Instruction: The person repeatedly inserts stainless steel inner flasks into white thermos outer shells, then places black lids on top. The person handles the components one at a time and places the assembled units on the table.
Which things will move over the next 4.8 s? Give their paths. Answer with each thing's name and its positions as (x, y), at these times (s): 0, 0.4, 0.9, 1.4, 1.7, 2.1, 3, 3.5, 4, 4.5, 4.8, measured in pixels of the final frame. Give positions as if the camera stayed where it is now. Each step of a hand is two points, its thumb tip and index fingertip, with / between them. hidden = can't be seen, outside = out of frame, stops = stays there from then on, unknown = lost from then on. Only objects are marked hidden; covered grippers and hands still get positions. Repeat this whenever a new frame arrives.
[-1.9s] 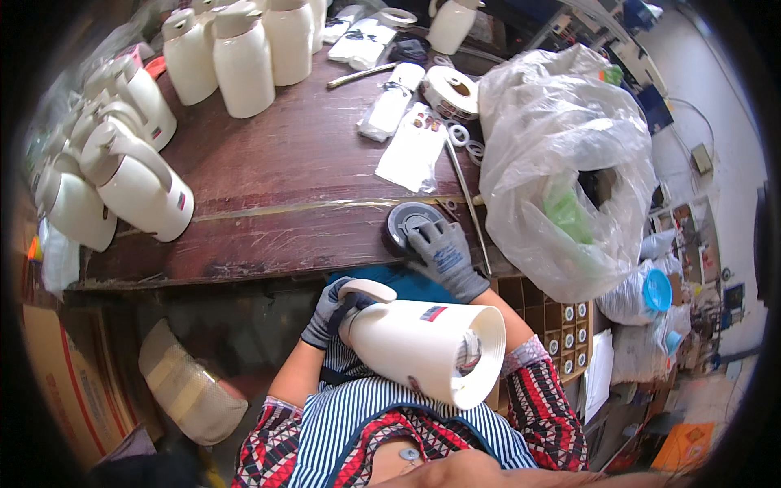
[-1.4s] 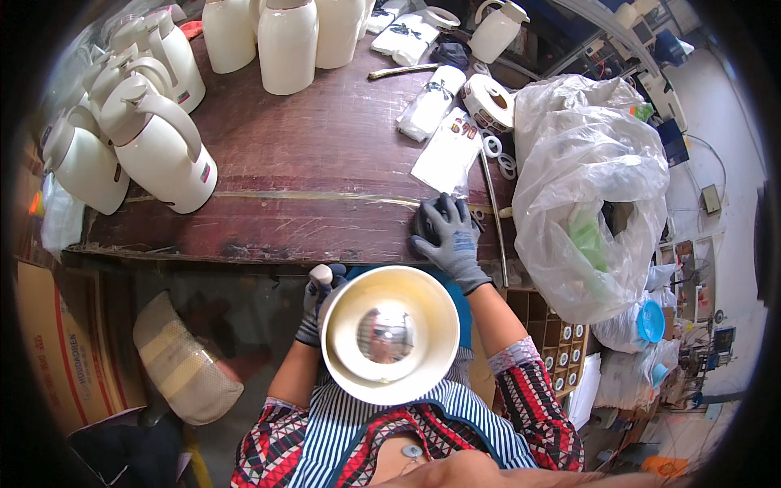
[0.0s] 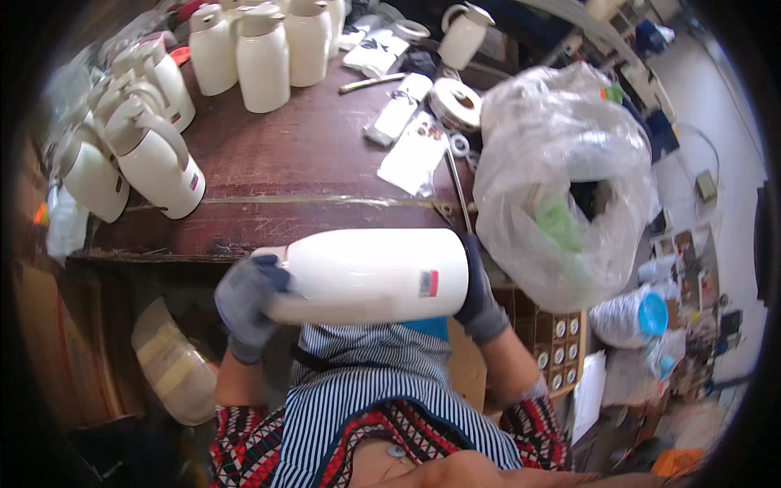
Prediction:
white thermos shell: (366, 276) (383, 296) (385, 289) (403, 305) (392, 317) (390, 330) (320, 300) (338, 302) (233, 189) (191, 111) (171, 99)
round black lid: (469, 273) hidden hidden hidden (473, 326) (475, 340) (372, 274) (403, 283) hidden hidden hidden
small metal key tool: (444, 212) (444, 212) (444, 212) (444, 212) (444, 212) (444, 212) (405, 254) hidden hidden hidden hidden
left hand: (289, 291)/(284, 275) (330, 332)/(318, 307) (353, 338)/(349, 325) (346, 323)/(336, 313) (339, 323)/(331, 319) (316, 293)/(312, 281) (266, 280)/(267, 282) (268, 296)/(266, 289) (228, 140)/(227, 133) (206, 102)/(210, 68) (284, 20)/(256, 7)
right hand: (455, 271)/(431, 245) (475, 290)/(462, 255) (434, 299)/(436, 260) (495, 303)/(465, 272) (466, 314)/(456, 276) (485, 354)/(471, 288) (414, 276)/(410, 258) (404, 281)/(406, 275) (418, 219)/(416, 221) (429, 220)/(431, 209) (410, 237)/(424, 207)

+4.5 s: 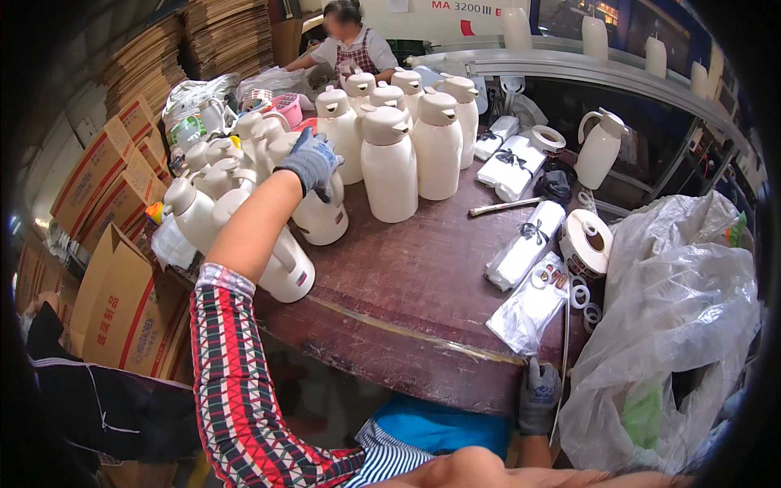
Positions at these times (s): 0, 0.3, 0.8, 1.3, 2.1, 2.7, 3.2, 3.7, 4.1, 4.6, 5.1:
white thermos shell: (314, 198) (301, 189) stops
white thermos shell: (388, 167) (385, 167) (459, 407) (456, 429) (456, 429) (441, 456) (467, 476) (470, 478) (470, 477) (468, 478) (460, 484)
silver inner flask: hidden hidden hidden outside outside (508, 466) hidden hidden hidden hidden hidden
left hand: (327, 199)/(334, 161) (411, 123)/(382, 101) (360, 370)/(370, 335) (405, 366)/(413, 345) outside/(566, 483) (400, 418)/(406, 390) (477, 464)/(486, 431) (480, 461)/(486, 425) (486, 462)/(490, 426) (483, 475)/(492, 439) (447, 458)/(461, 430)
right hand: (526, 371)/(532, 361) (499, 391)/(523, 364) outside outside outside (526, 481)/(536, 459) (492, 486)/(506, 458) outside/(506, 462) outside/(496, 473) outside/(487, 474) outside/(491, 482)

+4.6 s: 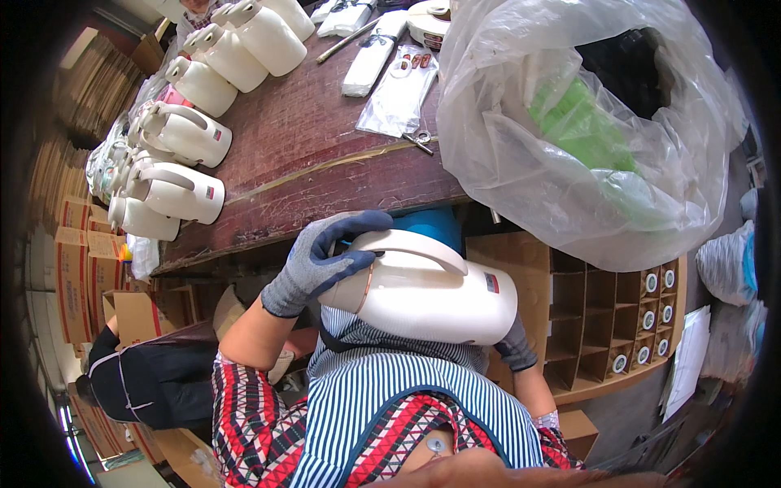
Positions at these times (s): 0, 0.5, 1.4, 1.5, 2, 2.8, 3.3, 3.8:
white thermos shell: (425, 295) (423, 307) (275, 275) (271, 273) (381, 320) (425, 293) (424, 301) (431, 301)
round black lid: hidden hidden (615, 98) (598, 108) (434, 205) (373, 210) (370, 213) (351, 212)
silver inner flask: hidden hidden (243, 276) (242, 276) (381, 323) (440, 300) (434, 312) (436, 311)
left hand: (372, 260)/(382, 220) (354, 263)/(361, 229) (307, 223)/(329, 225) (303, 211)/(328, 217) (359, 225)/(374, 226) (362, 232)/(376, 226) (360, 240)/(367, 230) (366, 240)/(373, 231)
right hand: (472, 325)/(468, 292) (472, 332)/(475, 301) (588, 70)/(602, 68) (593, 82)/(607, 79) (478, 179)/(450, 139) (370, 236)/(385, 195) (373, 234)/(381, 199) (362, 211)/(356, 168)

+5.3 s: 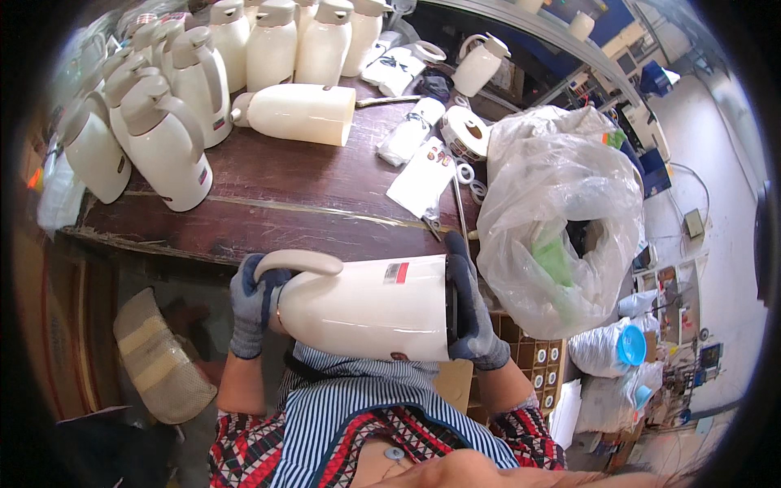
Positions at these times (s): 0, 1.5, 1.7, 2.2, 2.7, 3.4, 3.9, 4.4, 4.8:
white thermos shell: (364, 309) (383, 316) (354, 329) (336, 308) (322, 317) (317, 322) (310, 332) (332, 325) (312, 324)
round black lid: (453, 307) (474, 324) (446, 337) (402, 289) (387, 297) (386, 311) (371, 317) (395, 310) (376, 308)
small metal key tool: (432, 227) (432, 227) (432, 227) (432, 227) (422, 280) (410, 290) (420, 265) (385, 253) (385, 253)
left hand: (273, 269)/(274, 261) (358, 346)/(359, 331) (295, 288)/(294, 282) (274, 294)/(272, 287) (264, 294)/(261, 288) (263, 288)/(264, 284) (275, 301)/(275, 300) (275, 298)/(274, 292) (250, 303)/(246, 299)
right hand: (454, 358)/(446, 253) (439, 326)/(431, 297) (482, 340)/(458, 288) (417, 252)/(422, 232) (423, 287)/(424, 274) (403, 303)/(400, 300) (424, 272)/(418, 260) (404, 315)/(386, 265) (390, 277)/(390, 253)

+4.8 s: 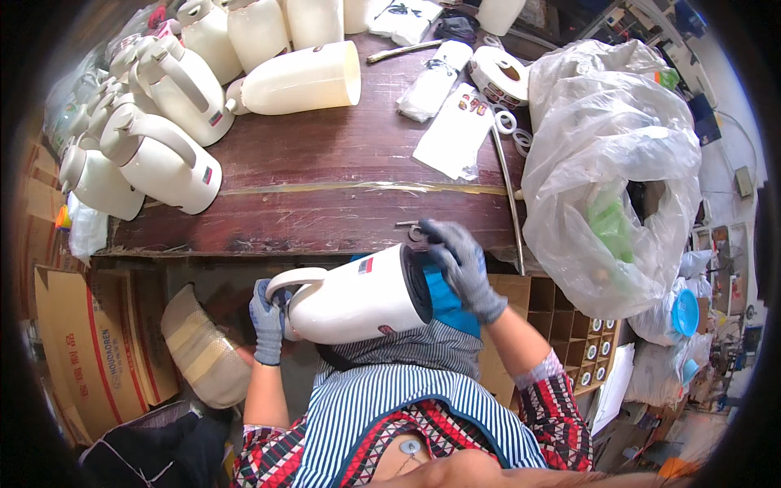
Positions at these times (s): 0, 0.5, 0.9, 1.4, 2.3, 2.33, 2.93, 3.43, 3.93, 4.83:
white thermos shell: (354, 299) (336, 294) (333, 316) (352, 333) (107, 229) (112, 213) (115, 213) (122, 201) stops
white thermos shell: (298, 81) (298, 81) (298, 81) (298, 81) (298, 81) (298, 81) (298, 81) (315, 94) (334, 249) (381, 267)
round black lid: (417, 283) (397, 282) (393, 306) (412, 326) hidden hidden hidden hidden hidden hidden
small metal key tool: (414, 229) (406, 280) hidden hidden hidden hidden hidden hidden hidden hidden
left hand: (282, 290)/(278, 286) (275, 277)/(275, 273) (292, 285)/(298, 283) (328, 312)/(337, 301) (80, 187)/(80, 179) (84, 184)/(86, 177) (86, 174)/(79, 138) (255, 97)/(237, 86) (260, 217)/(267, 209) (335, 209)/(338, 188)
right hand: (426, 254)/(425, 225) (419, 280)/(412, 274) (423, 308)/(403, 304) (444, 338)/(420, 331) (446, 216)/(440, 221) (444, 216)/(437, 222) (435, 217)/(430, 221) (345, 113)/(348, 109) (466, 220)/(474, 210) (550, 381)/(564, 377)

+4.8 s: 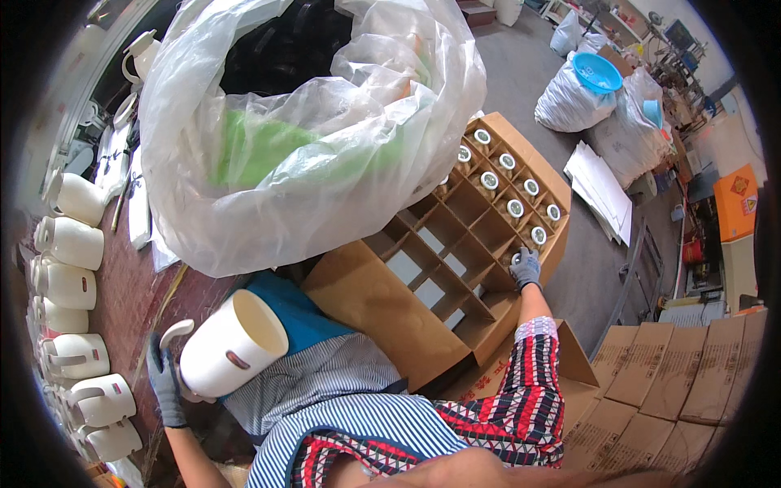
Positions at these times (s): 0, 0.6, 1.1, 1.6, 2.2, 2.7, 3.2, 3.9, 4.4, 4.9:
white thermos shell: (232, 346) (217, 358) (200, 370) (244, 368) (259, 374) (264, 371) (268, 372) (266, 384) (252, 401) (167, 410)
silver inner flask: (517, 260) (390, 337) (364, 319) (326, 320) hidden hidden hidden hidden hidden hidden
left hand: (164, 347)/(157, 332) (424, 346)/(378, 239) (257, 358)/(199, 309) (196, 365)/(180, 348) (203, 363)/(197, 344) (205, 359)/(200, 339) (211, 362)/(206, 342) (223, 383)/(218, 373) (224, 386)/(223, 381) (202, 380)/(203, 369)
right hand: (512, 265)/(523, 248) (461, 319)/(459, 229) (432, 313)/(407, 290) (378, 299)/(366, 269) (328, 342)/(315, 305) (327, 337)/(314, 313) (335, 355)/(316, 320) (327, 373)/(312, 343) (298, 394)/(259, 370) (176, 441)/(155, 409)

